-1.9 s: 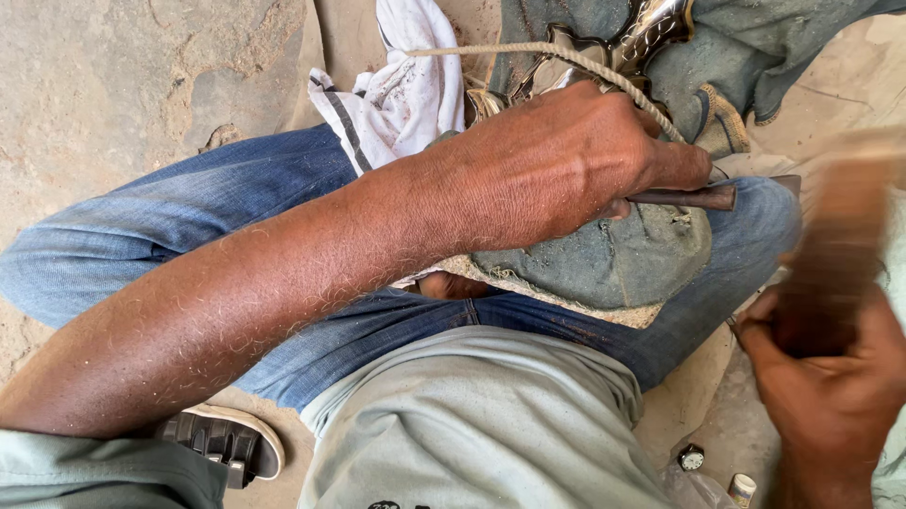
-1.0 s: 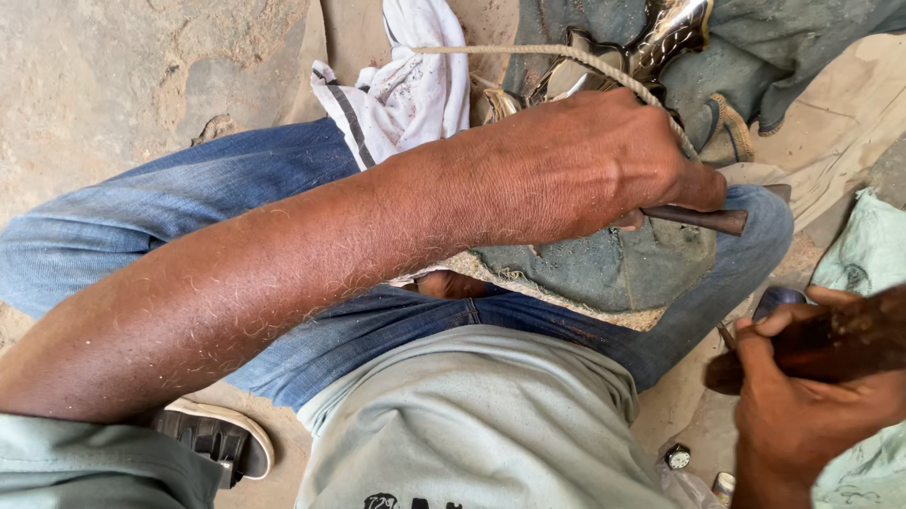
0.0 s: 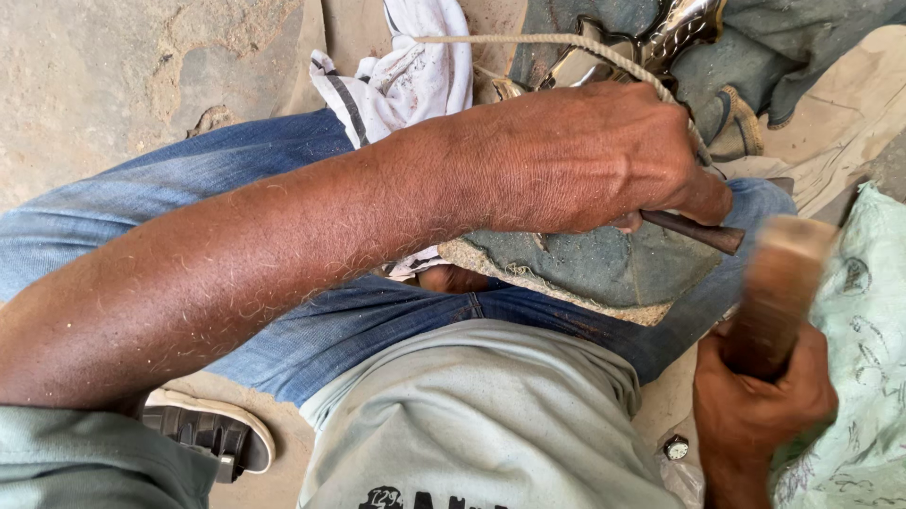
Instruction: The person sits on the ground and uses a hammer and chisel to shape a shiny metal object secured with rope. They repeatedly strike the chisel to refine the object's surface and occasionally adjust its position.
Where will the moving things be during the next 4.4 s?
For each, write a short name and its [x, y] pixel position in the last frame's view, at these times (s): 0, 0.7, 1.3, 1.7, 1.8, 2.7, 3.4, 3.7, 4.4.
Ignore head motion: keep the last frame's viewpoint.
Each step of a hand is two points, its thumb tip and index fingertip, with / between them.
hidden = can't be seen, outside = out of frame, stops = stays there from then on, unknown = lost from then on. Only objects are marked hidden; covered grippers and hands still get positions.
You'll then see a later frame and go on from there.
dark metal chisel: [679, 225] [563, 133] [573, 136] [555, 121] [553, 122] [700, 132] [697, 177] [701, 171] outside
wooden block mallet: [772, 304] [826, 357] [786, 182] [874, 111] [874, 113] [834, 317] [837, 330] [804, 260] [888, 267]
left hand: [645, 221]/[726, 194] [590, 179]/[578, 124] [585, 190]/[592, 137] [571, 173]/[538, 145] [571, 173]/[535, 147] [662, 171]/[709, 109] [655, 211]/[745, 155] [672, 186]/[739, 136] [516, 36]/outside
right hand: [724, 334]/[759, 338] [809, 316]/[834, 296] [846, 296]/[863, 302] [853, 285]/[865, 278] [857, 290]/[868, 276] [793, 308]/[865, 248] [767, 323]/[784, 333] [768, 346]/[806, 309] [832, 248]/[899, 183]

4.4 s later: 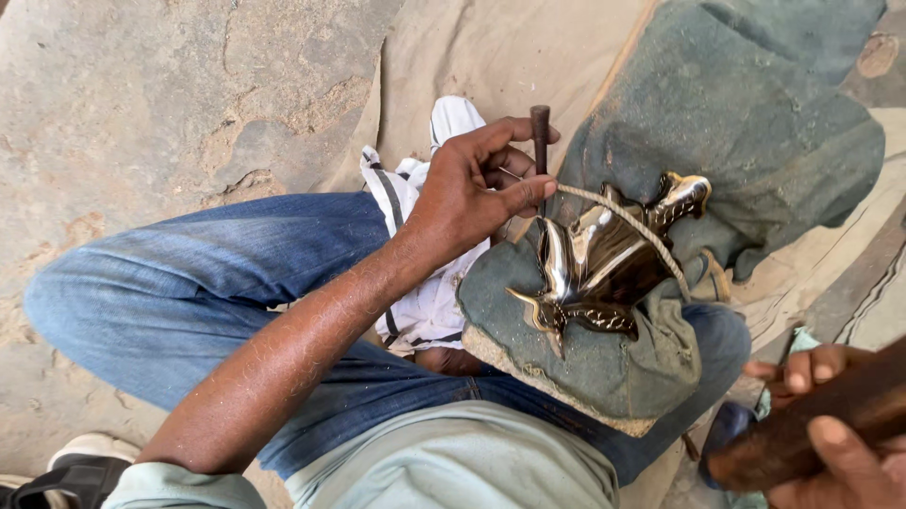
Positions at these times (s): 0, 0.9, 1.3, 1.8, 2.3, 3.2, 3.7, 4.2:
dark metal chisel: [541, 158] [567, 188] [577, 186] [614, 193] [615, 201] [563, 197] [580, 183] [595, 187]
wooden block mallet: [821, 421] [774, 111] [809, 107] [779, 213] outside [897, 277] [886, 295] [748, 167]
left hand: [549, 191]/[552, 135] [572, 209]/[556, 178] [578, 216]/[573, 183] [597, 226]/[619, 177] [602, 233]/[627, 175] [575, 231]/[560, 182] [588, 219]/[573, 182] [594, 229]/[588, 189]
right hand: [780, 398]/[826, 354] [777, 217]/[754, 137] [787, 212]/[788, 153] [807, 300]/[804, 222] [865, 330]/[874, 284] [694, 203]/[708, 176] [812, 264]/[834, 252] [790, 242]/[775, 207]

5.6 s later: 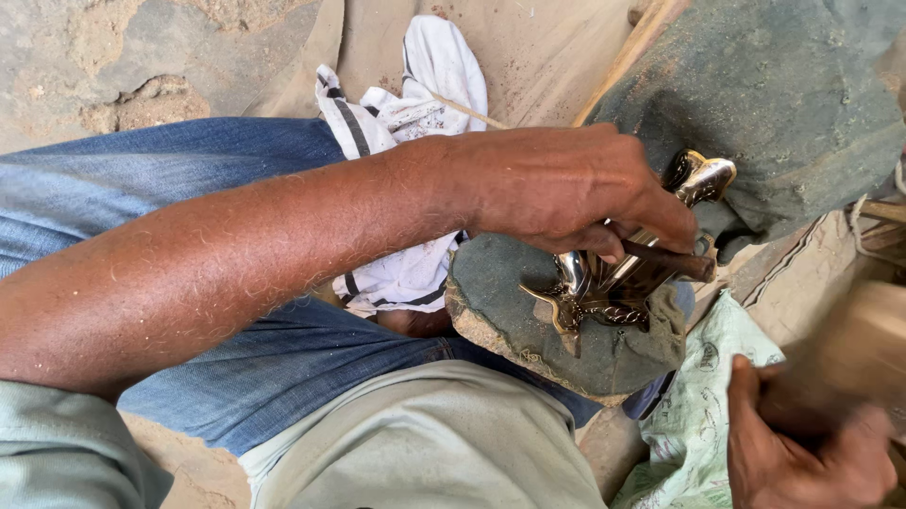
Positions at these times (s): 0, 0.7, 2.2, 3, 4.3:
dark metal chisel: [654, 254] [629, 171] [574, 177] [598, 158] [666, 241]
wooden block mallet: [842, 361] [806, 384] [712, 119] [695, 86] [787, 294]
left hand: [617, 277]/[697, 250] [616, 207]/[657, 143] [586, 214]/[580, 158] [598, 201]/[596, 146] [635, 269]/[690, 215]
right hand: [737, 373]/[807, 346] [778, 367]/[812, 351] [758, 219]/[774, 209] [729, 228]/[745, 218] [752, 368]/[783, 366]

